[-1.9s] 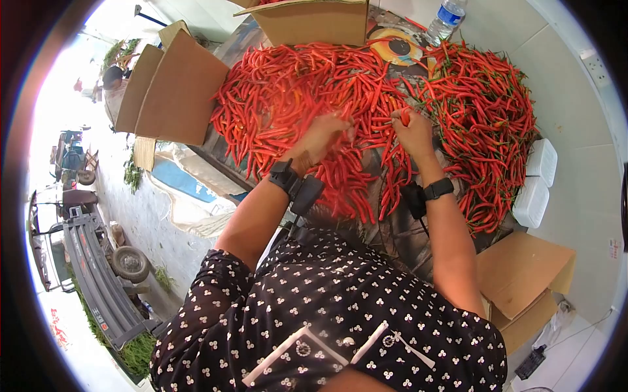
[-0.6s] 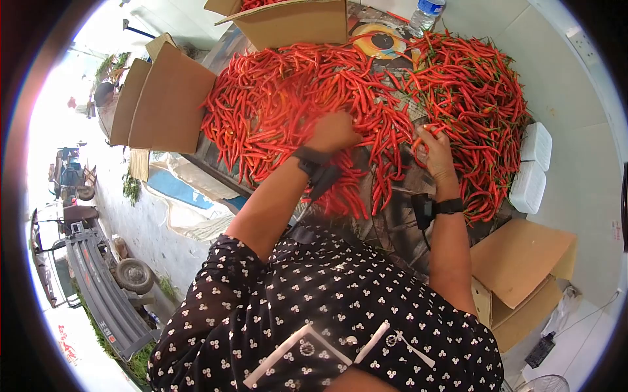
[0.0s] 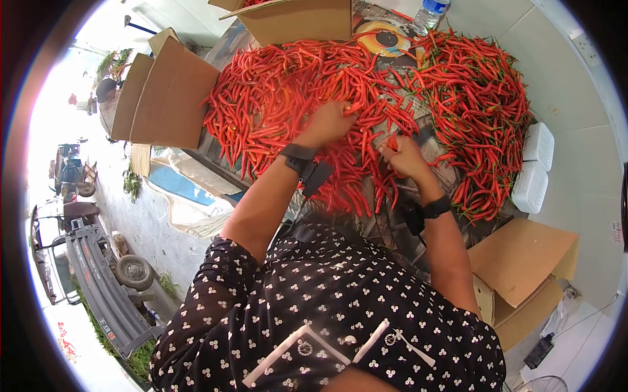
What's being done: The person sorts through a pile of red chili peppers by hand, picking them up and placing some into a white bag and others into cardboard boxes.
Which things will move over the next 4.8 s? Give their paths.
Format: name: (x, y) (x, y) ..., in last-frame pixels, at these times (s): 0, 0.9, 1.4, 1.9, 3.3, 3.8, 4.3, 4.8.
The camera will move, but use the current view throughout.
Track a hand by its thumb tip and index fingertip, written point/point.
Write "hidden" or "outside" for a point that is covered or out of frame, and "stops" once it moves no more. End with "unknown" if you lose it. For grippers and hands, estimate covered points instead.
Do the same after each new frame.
bunch of red chili peppers: (392, 143) (409, 117) (393, 144) (395, 124) (397, 128) (403, 136) (358, 101) (352, 73)
handful of red chili peppers: (348, 110) (347, 88) (364, 122) (316, 126) (330, 99) (331, 110) (297, 103) (314, 71)
left hand: (356, 116)/(351, 117) (351, 95)/(348, 98) (362, 132)/(360, 120) (323, 141)/(326, 136) (333, 107)/(327, 104) (328, 121)/(321, 126) (298, 110)/(308, 105) (324, 69)/(316, 71)
right hand: (382, 149)/(382, 150) (401, 120)/(409, 108) (385, 153)/(386, 151) (388, 130)/(388, 119) (391, 135)/(397, 133) (394, 131)/(393, 130) (344, 112)/(350, 111) (347, 80)/(358, 77)

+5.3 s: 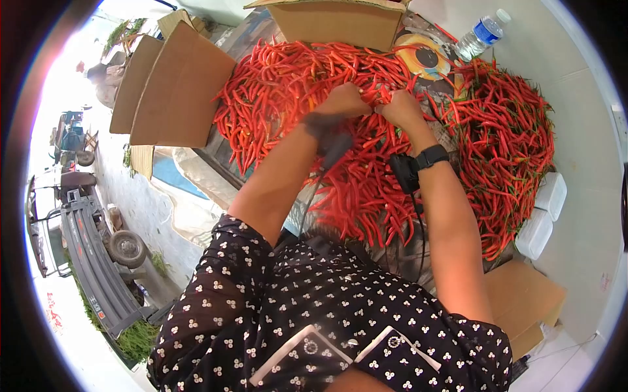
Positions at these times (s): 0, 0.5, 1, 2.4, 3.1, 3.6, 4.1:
bunch of red chili peppers: (386, 98) (407, 136) (421, 144) (423, 127) (447, 147) (433, 157) (208, 177)
handful of red chili peppers: (366, 97) (361, 122) (326, 114) (344, 112) (400, 140) (390, 142) (191, 195)
left hand: (365, 113)/(355, 102) (366, 140)/(366, 131) (342, 127)/(341, 122) (351, 123)/(343, 128) (396, 150)/(394, 138) (387, 162)/(382, 155) (211, 206)/(213, 190)
right hand: (382, 108)/(387, 101) (381, 138)/(385, 135) (403, 140)/(402, 144) (401, 126)/(403, 124) (432, 138)/(429, 143) (418, 151)/(417, 153) (198, 189)/(203, 192)

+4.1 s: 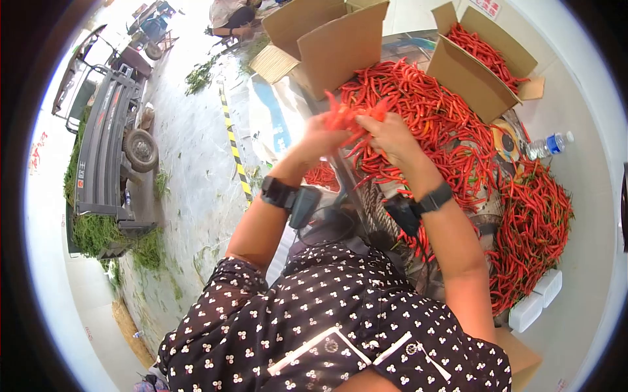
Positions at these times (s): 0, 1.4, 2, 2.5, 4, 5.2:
green chili pepper: hidden (473, 181) (470, 187) (488, 197) hidden hidden
left hand: (355, 136)/(357, 127) (440, 197)/(440, 192) (467, 181)/(466, 178) (482, 203)/(479, 205) (448, 197)/(453, 194) (449, 221)/(454, 218)
right hand: (358, 115)/(355, 121) (467, 207)/(469, 201) (479, 214)/(481, 212) (486, 211)/(483, 206) (462, 234)/(465, 226) (450, 257)/(455, 255)

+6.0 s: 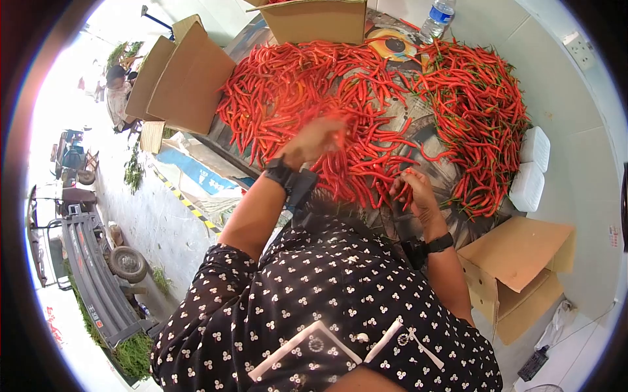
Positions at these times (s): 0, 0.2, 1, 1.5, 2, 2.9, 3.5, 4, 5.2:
bunch of red chili peppers: (405, 190) (395, 176) (365, 165) (364, 173) (392, 181) (357, 178) (355, 200) (364, 175) (391, 164)
handful of red chili peppers: hidden hidden hidden hidden hidden hidden (326, 160) (259, 148) (304, 122)
left hand: (341, 129)/(347, 131) (299, 126)/(304, 128) (333, 171)/(336, 168) (312, 153)/(312, 149) (333, 169)/(335, 158) (294, 154)/(289, 153) (325, 168)/(327, 158) (264, 153)/(261, 154) (306, 131)/(303, 127)
right hand: (403, 171)/(399, 174) (384, 177)/(385, 177) (360, 166)/(360, 159) (361, 177)/(365, 170) (384, 167)/(381, 170) (356, 183)/(361, 177) (358, 201)/(357, 193) (366, 180)/(365, 175) (380, 162)/(381, 164)

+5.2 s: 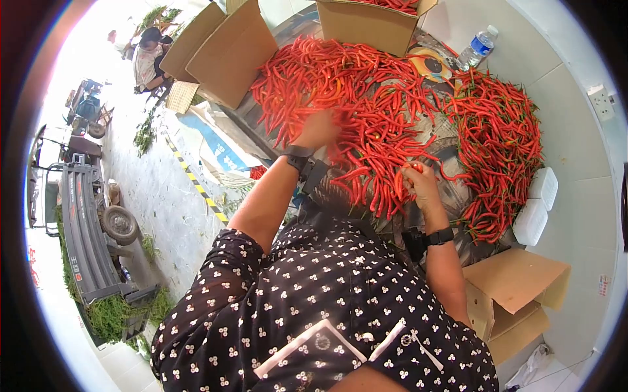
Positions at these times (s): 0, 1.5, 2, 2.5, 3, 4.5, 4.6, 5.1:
bunch of red chili peppers: (413, 173) (412, 165) (403, 155) (406, 166) (405, 169) (404, 149) (407, 152) (397, 162)
handful of red chili peppers: (337, 118) (377, 125) (331, 69) (287, 74) (349, 107) (344, 111) (361, 123) (357, 124)
left hand: (337, 126)/(334, 123) (387, 130)/(386, 136) (348, 78)/(348, 78) (296, 70)/(298, 70) (348, 120)/(346, 116) (350, 119)/(353, 119) (361, 128)/(365, 125) (356, 131)/(364, 123)
right hand: (403, 170)/(404, 172) (402, 158)/(400, 157) (388, 151)/(385, 150) (395, 161)/(393, 161) (394, 164)/(392, 164) (394, 152)/(399, 156) (397, 155)/(403, 160) (391, 164)/(396, 163)

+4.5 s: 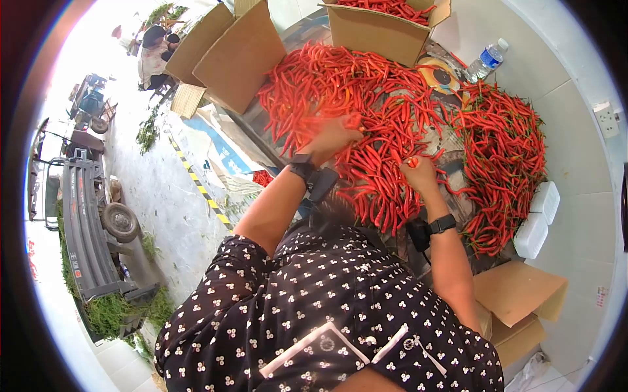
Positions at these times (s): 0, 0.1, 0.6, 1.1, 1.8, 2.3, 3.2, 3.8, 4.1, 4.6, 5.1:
bunch of red chili peppers: (411, 163) (414, 166) (403, 176) (383, 182) (401, 166) (252, 142) hidden hidden hidden hidden hidden
handful of red chili peppers: (353, 122) (370, 135) (364, 135) (363, 139) (381, 150) (233, 141) hidden hidden hidden hidden hidden
orange-red chili pepper: hidden hidden hidden hidden hidden hidden hidden hidden hidden (351, 126) (365, 126)
left hand: (359, 131)/(361, 130) (369, 140)/(373, 137) (363, 142)/(372, 133) (366, 152)/(372, 140) (388, 157)/(386, 161) (243, 146)/(249, 143) (326, 147)/(329, 142) (339, 147)/(339, 140) (338, 123)/(337, 122) (345, 135)/(343, 131) (350, 137)/(350, 134)
right hand: (401, 165)/(406, 170) (404, 168)/(409, 173) (398, 178)/(403, 177) (380, 189)/(386, 181) (389, 161)/(386, 159) (245, 154)/(240, 155) (368, 174)/(367, 170) (386, 172)/(383, 170) (383, 150)/(382, 148) (361, 131)/(365, 128) (377, 133)/(379, 131)

